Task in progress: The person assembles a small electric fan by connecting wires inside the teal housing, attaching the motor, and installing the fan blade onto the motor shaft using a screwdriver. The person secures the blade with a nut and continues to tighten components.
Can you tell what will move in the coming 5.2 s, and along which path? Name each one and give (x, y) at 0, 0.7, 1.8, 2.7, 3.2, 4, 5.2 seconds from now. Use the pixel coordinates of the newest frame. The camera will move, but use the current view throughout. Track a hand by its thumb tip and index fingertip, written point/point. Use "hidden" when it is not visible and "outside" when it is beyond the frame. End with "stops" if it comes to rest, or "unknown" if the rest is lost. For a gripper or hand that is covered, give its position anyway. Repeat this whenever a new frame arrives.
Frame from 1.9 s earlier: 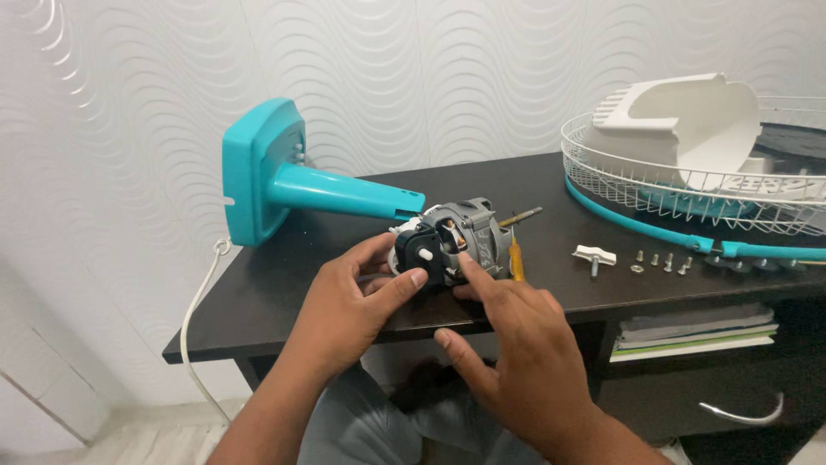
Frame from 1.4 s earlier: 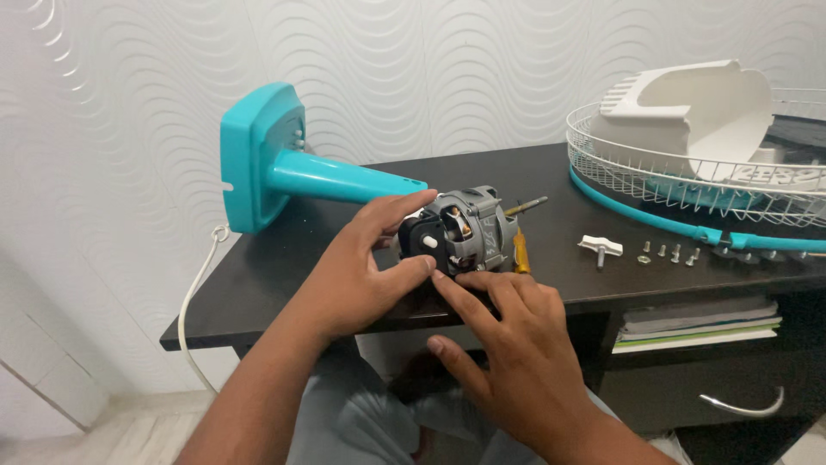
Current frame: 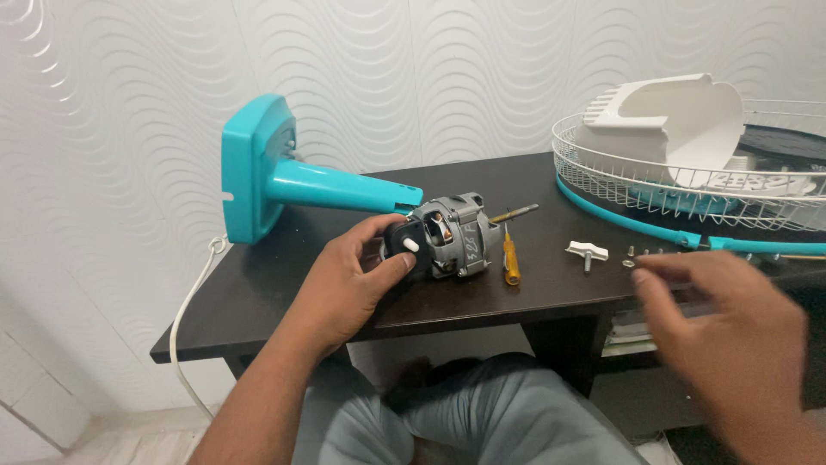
grey fan motor with black gearbox: (441, 239) (447, 237) (424, 250) (425, 240) (423, 233) (436, 360) (436, 220)
left hand: (409, 261)/(404, 226) (411, 260)/(406, 226) (410, 260)/(408, 226) (410, 260)/(410, 230) (405, 271)/(408, 240) (395, 404)/(416, 355) (411, 242)/(410, 211)
right hand: (645, 279)/(654, 270) (682, 279)/(690, 274) (424, 235)/(427, 214) (423, 242)/(418, 208) (399, 252)/(405, 235) (398, 408)/(417, 396) (421, 219)/(417, 207)

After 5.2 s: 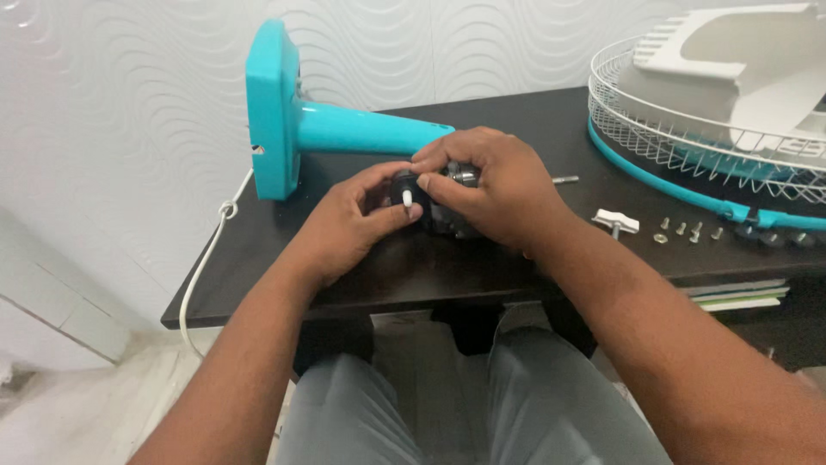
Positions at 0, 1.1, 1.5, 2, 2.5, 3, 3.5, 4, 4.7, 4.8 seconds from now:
grey fan motor with black gearbox: (441, 201) (463, 181) (469, 168) (469, 168) (469, 168) (469, 168) (469, 168) (463, 200) (430, 215) (433, 215)
white wing bolt: (617, 222) (617, 222) (617, 222) (617, 222) (617, 222) (617, 222) (617, 222) (604, 230) (457, 186) (458, 193)
left hand: (417, 214)/(417, 176) (418, 213)/(376, 144) (310, 322)/(258, 259) (349, 370)/(310, 321) unknown
right hand: (428, 189)/(425, 174) (553, 210)/(562, 178) (500, 194)/(519, 158) (485, 182)/(499, 153) (524, 181)/(538, 155) (503, 230)/(519, 203) (624, 197)/(614, 171) (614, 231)/(601, 203) (444, 196)/(450, 156) (443, 207)/(453, 173)

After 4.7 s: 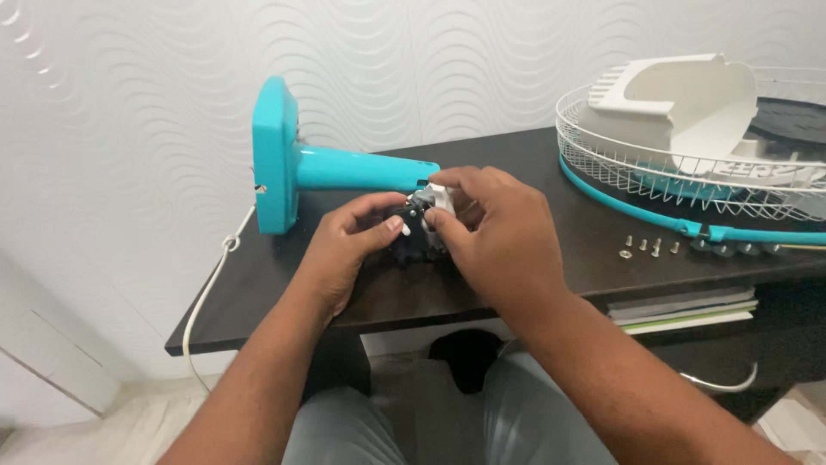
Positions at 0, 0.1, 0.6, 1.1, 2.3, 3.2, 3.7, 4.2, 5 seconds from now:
grey fan motor with black gearbox: (421, 227) (423, 228) (447, 221) stops
yellow screwdriver: (515, 242) (515, 242) (515, 242) (515, 242) (512, 249) (483, 250) (475, 244) (481, 240) (478, 249)
white wing bolt: (441, 200) (443, 206) (577, 208) (561, 229) stops
left hand: (401, 220)/(411, 197) (401, 222)/(411, 202) (403, 221)/(412, 205) (403, 220)/(411, 204) (403, 218)/(413, 205) (411, 225)/(414, 204) (418, 229)/(419, 198) (417, 227)/(425, 205) (419, 229)/(425, 204)
right hand: (432, 211)/(436, 177) (431, 220)/(439, 190) (557, 219)/(585, 192) (568, 220)/(595, 202) (490, 270)/(514, 249) (472, 264)/(478, 233) (467, 258)/(475, 233) (477, 245)/(480, 228) (473, 261)/(475, 233)

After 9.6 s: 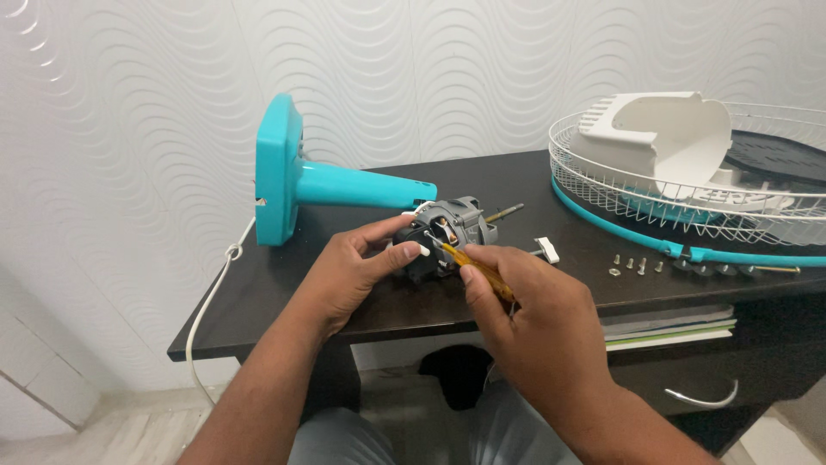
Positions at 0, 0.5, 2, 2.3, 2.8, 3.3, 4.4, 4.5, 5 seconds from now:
yellow screwdriver: (471, 264) (473, 257) (468, 250) (451, 240) (457, 240) (459, 250) (445, 240) (450, 237) (441, 240)
right hand: (467, 274)/(468, 251) (464, 262)/(483, 253) (463, 261)/(483, 246) (468, 252)/(491, 267) (463, 251)/(482, 253) (459, 261)/(474, 248) (454, 239)/(459, 251) (455, 236)/(458, 265) (463, 261)/(465, 257)

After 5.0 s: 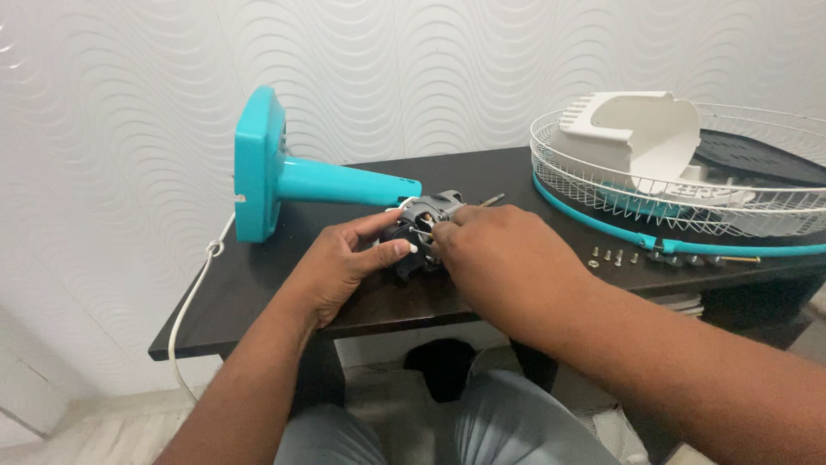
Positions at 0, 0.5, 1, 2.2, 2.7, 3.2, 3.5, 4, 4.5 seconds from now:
yellow screwdriver: (427, 235) (448, 245) (432, 243) (426, 240) (414, 239) (414, 235) (420, 237) (429, 239) (421, 237)
right hand: (449, 257)/(451, 252) (435, 253)/(448, 238) (444, 245)/(446, 263) (441, 240)/(448, 259) (448, 267)/(443, 259) (427, 238)/(446, 256) (427, 238)/(434, 264) (437, 234)/(424, 253) (445, 254)/(444, 254)

